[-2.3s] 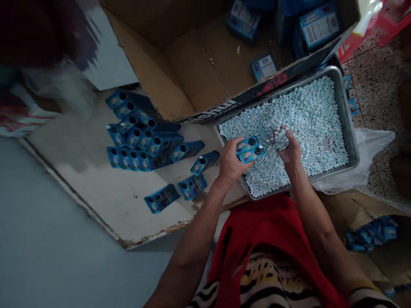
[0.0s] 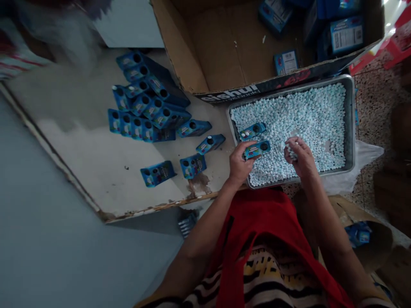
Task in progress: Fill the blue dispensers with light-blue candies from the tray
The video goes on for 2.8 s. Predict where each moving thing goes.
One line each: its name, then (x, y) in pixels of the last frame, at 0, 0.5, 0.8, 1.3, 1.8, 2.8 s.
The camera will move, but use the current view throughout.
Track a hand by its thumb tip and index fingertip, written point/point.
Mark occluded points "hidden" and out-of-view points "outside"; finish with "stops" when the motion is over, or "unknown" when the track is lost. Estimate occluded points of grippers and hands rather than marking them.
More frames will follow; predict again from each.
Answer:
blue candy dispenser: (256, 150) (262, 151) (262, 150) (218, 167) (251, 157) (191, 178)
left hand: (258, 153)/(255, 144) (264, 152)/(265, 143) (263, 153)/(265, 144) (234, 167)/(227, 159) (257, 160)/(254, 151) (231, 154)/(227, 147)
right hand: (288, 140)/(286, 144) (274, 155)/(267, 144) (290, 140)/(288, 137) (273, 117)/(285, 99) (269, 156)/(267, 151) (282, 129)/(285, 130)

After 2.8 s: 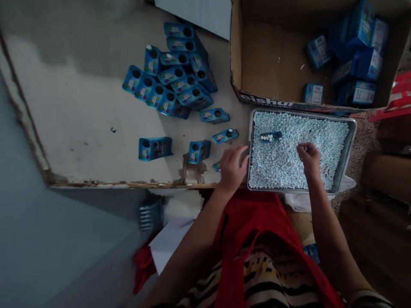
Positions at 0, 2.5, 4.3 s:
left hand: (246, 154)/(245, 147) (303, 84)/(315, 66) (273, 181)/(270, 158)
right hand: (296, 147)/(297, 147) (329, 107)/(350, 77) (276, 165)/(278, 171)

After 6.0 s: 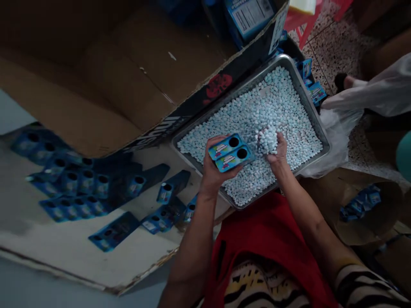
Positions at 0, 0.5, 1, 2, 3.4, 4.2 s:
blue candy dispenser: (232, 159) (241, 164) (236, 165) (239, 143) (222, 153) (222, 161)
blue candy dispenser: (225, 146) (227, 158) (222, 158) (223, 133) (199, 147) (201, 160)
left hand: (247, 167)/(230, 141) (247, 168)/(235, 148) (248, 167)/(230, 145) (250, 146)/(224, 130) (229, 158)/(207, 140) (226, 167)/(211, 149)
right hand: (275, 131)/(266, 130) (268, 138)/(252, 144) (237, 165)/(222, 165) (271, 135)/(263, 137) (269, 114)/(273, 104) (246, 126)/(240, 136)

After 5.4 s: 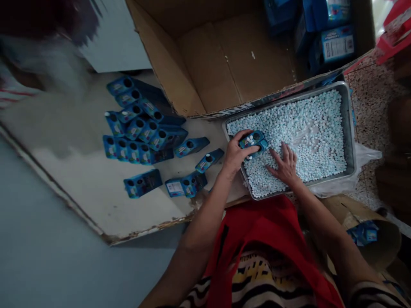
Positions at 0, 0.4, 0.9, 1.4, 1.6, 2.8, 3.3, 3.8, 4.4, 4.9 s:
blue candy dispenser: (252, 139) (257, 136) (254, 141) (284, 155) (284, 155) (144, 221) (149, 198) stops
blue candy dispenser: (261, 145) (280, 147) (280, 147) (280, 147) (280, 147) (260, 140) (261, 150) (252, 152) (254, 156) (262, 159)
left hand: (258, 147)/(253, 132) (258, 144)/(261, 130) (274, 152)/(270, 137) (293, 164)/(292, 153) (291, 164)/(292, 153) (146, 226)/(120, 240) (146, 199)/(127, 205) (253, 156)/(250, 148) (256, 161)/(255, 152) (261, 162)/(263, 154)
right hand: (268, 166)/(272, 151) (297, 139)/(296, 140) (318, 151)/(315, 150) (356, 145)/(335, 149) (340, 150)/(322, 161) (258, 149)/(260, 133) (258, 157)/(262, 144) (274, 142)/(274, 128) (292, 136)/(281, 146) (297, 135)/(287, 147)

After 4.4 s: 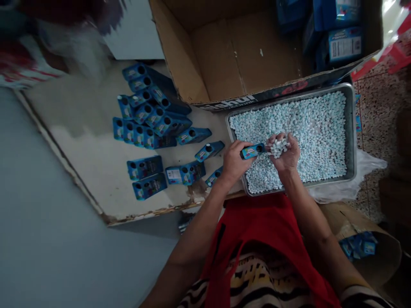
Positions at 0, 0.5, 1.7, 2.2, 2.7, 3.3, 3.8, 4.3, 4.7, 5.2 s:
blue candy dispenser: (214, 177) (214, 177) (214, 177) (219, 148) (218, 148) (216, 149) (191, 139) (168, 133) (167, 138) (167, 138)
blue candy dispenser: (175, 175) (175, 175) (175, 175) (175, 175) (177, 167) (159, 168) (150, 152) (128, 127) stops
blue candy dispenser: (150, 187) (150, 187) (150, 187) (150, 187) (150, 187) (150, 187) (136, 165) (110, 139) stops
blue candy dispenser: (253, 151) (260, 155) (212, 209) (159, 199) (155, 196) (155, 196) (147, 167) (123, 142) stops
blue candy dispenser: (145, 167) (145, 167) (145, 167) (145, 167) (145, 167) (145, 167) (131, 144) (110, 115) stops
blue candy dispenser: (192, 172) (192, 172) (192, 172) (192, 172) (192, 172) (192, 172) (192, 172) (192, 172) (169, 163) (162, 160)
blue candy dispenser: (209, 151) (209, 151) (209, 151) (209, 151) (209, 151) (202, 143) (176, 129) (155, 123) (158, 123) (158, 123)
blue candy dispenser: (193, 135) (193, 135) (193, 135) (193, 135) (193, 135) (193, 135) (167, 122) (146, 113) (150, 112) (150, 112)
cluster of blue candy dispensers: (148, 109) (148, 109) (148, 109) (148, 109) (148, 109) (148, 109) (140, 100) (127, 79) (134, 96) (134, 96)
left hand: (254, 157)/(253, 147) (259, 157)/(261, 150) (217, 211)/(207, 207) (163, 199)/(153, 205) (187, 174)/(171, 162) (164, 196)/(127, 212) (163, 156)/(123, 170) unknown
right hand: (290, 132)/(280, 142) (295, 132)/(285, 144) (237, 173)/(229, 164) (222, 150)/(220, 143) (230, 156)/(229, 139) (215, 155)/(221, 126) (191, 146)/(193, 114) (176, 140)/(186, 113) (250, 117)/(256, 108) outside

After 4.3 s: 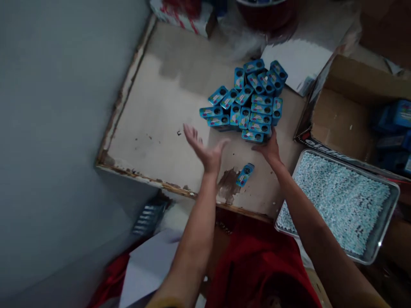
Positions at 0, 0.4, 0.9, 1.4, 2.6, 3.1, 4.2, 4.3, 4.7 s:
blue candy dispenser: (245, 175) (234, 156) (225, 149) stops
cluster of blue candy dispensers: (256, 87) (246, 96) stops
pair of blue candy dispensers: hidden hidden (392, 121) (386, 118) (405, 133) (332, 208) (339, 196) (339, 195) (336, 199)
right hand: (252, 144)/(270, 129) (356, 181)/(356, 175) outside (400, 121)/(400, 129) (362, 157)/(387, 129) (320, 220)/(331, 198) (356, 217)/(340, 196) (359, 217)/(343, 196) (393, 231)/(375, 209)

